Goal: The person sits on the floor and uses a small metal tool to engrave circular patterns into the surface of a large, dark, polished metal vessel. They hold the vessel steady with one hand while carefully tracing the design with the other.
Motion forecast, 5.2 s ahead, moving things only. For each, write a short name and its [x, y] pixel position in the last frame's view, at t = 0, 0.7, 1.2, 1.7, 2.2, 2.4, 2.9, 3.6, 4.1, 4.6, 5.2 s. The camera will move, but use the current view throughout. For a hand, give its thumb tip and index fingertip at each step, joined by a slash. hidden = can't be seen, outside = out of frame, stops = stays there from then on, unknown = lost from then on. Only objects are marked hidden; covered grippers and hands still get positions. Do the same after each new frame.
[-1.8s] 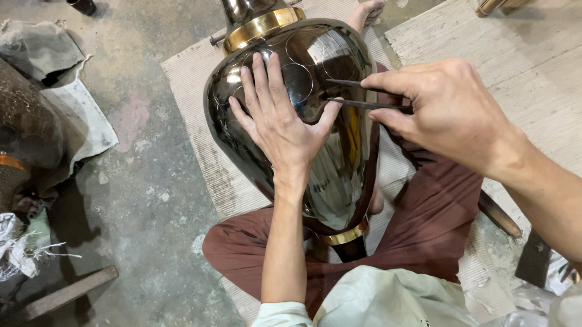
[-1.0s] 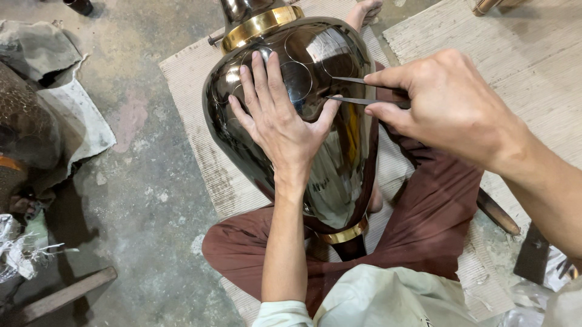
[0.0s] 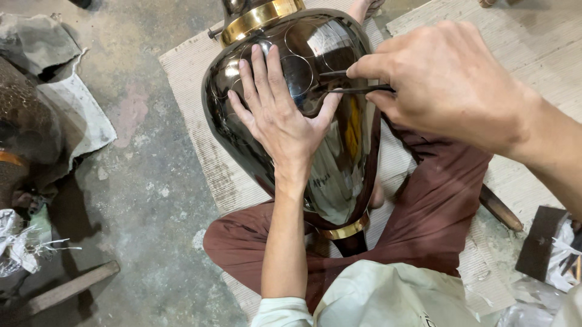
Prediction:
metal divider compass: [366, 83] [369, 82] [376, 84] [376, 86] [377, 88] [375, 88] [335, 75] [337, 80] [357, 56] [338, 92] [347, 83]
right hand: [377, 94]/[358, 71] [373, 97]/[363, 69] [376, 98]/[372, 69] [374, 105]/[372, 72] [373, 103]/[370, 77] [372, 103]/[371, 78] [363, 84]/[346, 74] [385, 76]/[355, 67] [376, 71]/[349, 52] [352, 95]/[371, 118] [345, 80]/[349, 82]

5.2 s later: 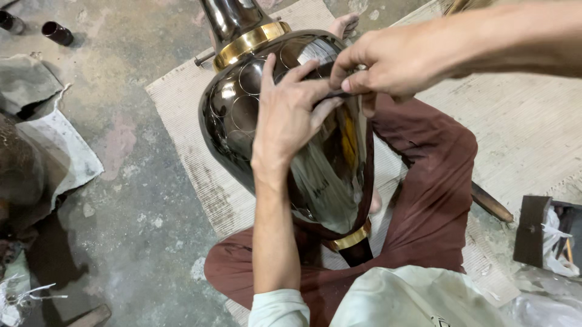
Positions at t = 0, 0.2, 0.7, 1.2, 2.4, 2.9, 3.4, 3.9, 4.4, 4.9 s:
large dark polished metal vase with gold bands: [295, 129] [291, 126] [287, 122] [295, 121] [301, 122] stops
metal divider compass: [344, 92] [340, 93] [330, 104] [326, 90] [358, 39] [397, 84] [382, 92] [380, 92] [383, 94] [382, 96]
left hand: [337, 103]/[332, 82] [307, 102]/[276, 44] [286, 103]/[272, 44] [282, 101]/[271, 44] [216, 129]/[192, 98] [283, 124]/[224, 96] [337, 104]/[273, 64] stops
right hand: [343, 88]/[345, 91] [338, 82]/[339, 89] [363, 123]/[337, 109] [373, 86]/[359, 81] [349, 39]/[345, 40] [389, 104]/[379, 73] [379, 107]/[373, 78] [375, 111]/[370, 83] [377, 111]/[373, 80] [376, 113]/[375, 83]

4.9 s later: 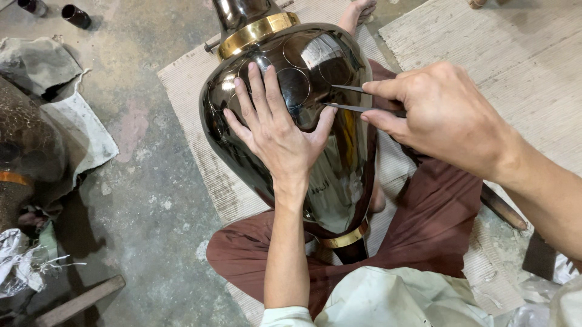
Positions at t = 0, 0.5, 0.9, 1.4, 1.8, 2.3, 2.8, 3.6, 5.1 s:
metal divider compass: [376, 102] [329, 90] [334, 88] [329, 82] [338, 105] [371, 107] [336, 94] [334, 100] [388, 93]
left hand: [333, 108]/[266, 66] [327, 108]/[265, 65] [303, 105]/[259, 60] [280, 95]/[241, 49] [279, 93]/[241, 49] [349, 98]/[338, 97] [297, 93]/[272, 41] [285, 96]/[270, 43] [341, 109]/[283, 60]
right hand: [369, 119]/[371, 87] [361, 104]/[336, 89] [360, 86]/[329, 79] [388, 74]/[337, 62] [353, 114]/[375, 121] [345, 94]/[371, 110] [346, 85]/[337, 79] [400, 91]/[391, 76] [384, 111]/[380, 78]

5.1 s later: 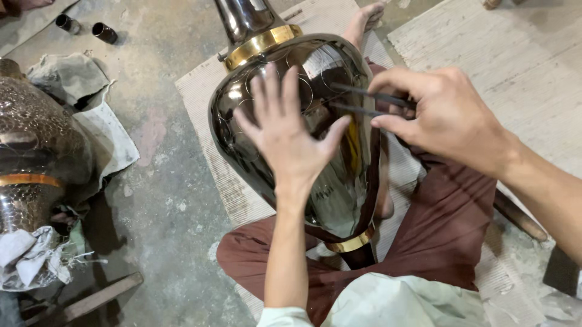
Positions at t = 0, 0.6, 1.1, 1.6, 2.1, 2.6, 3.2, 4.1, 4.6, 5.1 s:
large dark polished metal vase with gold bands: [303, 131] [301, 129] [301, 129] [300, 130] [298, 133] [298, 132] [299, 130] [295, 132] [293, 132] [291, 137]
metal divider compass: [380, 103] [371, 102] [370, 103] [334, 98] [323, 101] [329, 101] [331, 100] [333, 96] [344, 100] [388, 112]
left hand: [337, 117]/[280, 72] [338, 105]/[278, 67] [338, 106]/[278, 68] [334, 110]/[277, 69] [332, 111]/[277, 70] [332, 110]/[278, 69] [336, 109]/[279, 69] [329, 123]/[276, 64] [335, 127]/[288, 63] [351, 110]/[339, 86]
right hand: [377, 120]/[372, 88] [368, 119]/[357, 89] [367, 113]/[360, 84] [361, 104]/[345, 90] [354, 103]/[338, 95] [367, 106]/[335, 95] [369, 104]/[338, 94] [362, 87]/[333, 80] [361, 114]/[366, 97] [346, 99]/[369, 121]

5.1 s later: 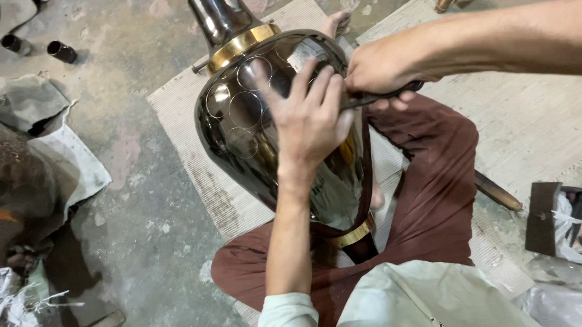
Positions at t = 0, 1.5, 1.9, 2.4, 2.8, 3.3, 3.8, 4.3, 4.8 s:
large dark polished metal vase with gold bands: [291, 128] [293, 119] [295, 120] [289, 123] [287, 117] [289, 113] [288, 118] [293, 129] [300, 135]
metal divider compass: [382, 94] [331, 80] [379, 114] [404, 186] [405, 201] [398, 221] [390, 239] [416, 220] [363, 137]
left hand: [348, 95]/[334, 72] [275, 107]/[268, 54] [267, 147]/[239, 121] [370, 238]/[331, 218] [370, 233]/[331, 211] [368, 236]/[326, 211] [384, 267]/[371, 241] [362, 255]/[338, 258] [343, 156]/[333, 130]
right hand: [341, 86]/[364, 106] [369, 84]/[320, 88] [396, 114]/[364, 98] [393, 201]/[388, 186] [387, 208]/[383, 202] [371, 260]/[382, 225] [380, 279]/[382, 243] [405, 233]/[399, 219] [371, 152]/[364, 130]

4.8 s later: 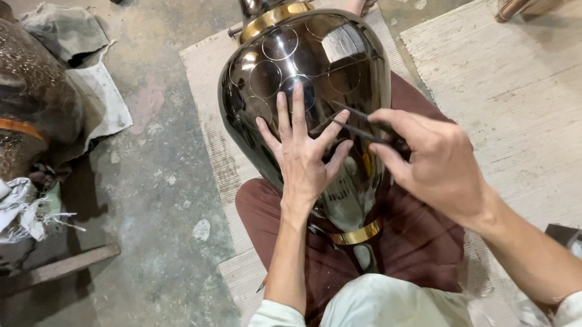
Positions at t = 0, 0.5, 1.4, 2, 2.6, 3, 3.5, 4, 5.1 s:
large dark polished metal vase with gold bands: [312, 114] [308, 110] [309, 108] [305, 111] [304, 113] [303, 113] [300, 112] stops
metal divider compass: [373, 128] [370, 115] [372, 114] [332, 100] [322, 98] [334, 98] [349, 99] [334, 116] [337, 118]
left hand: [350, 145]/[345, 115] [352, 143]/[346, 110] [352, 144]/[345, 111] [353, 141]/[340, 115] [353, 143]/[342, 117] [283, 70]/[258, 37] [289, 54]/[268, 25] [308, 72]/[293, 46] [285, 83]/[272, 28]
right hand: [377, 145]/[376, 121] [375, 132]/[367, 106] [372, 128]/[371, 102] [357, 111]/[350, 100] [354, 108]/[353, 98] [356, 107]/[345, 91] [384, 103]/[353, 80] [341, 112]/[379, 138] [357, 140]/[341, 120]

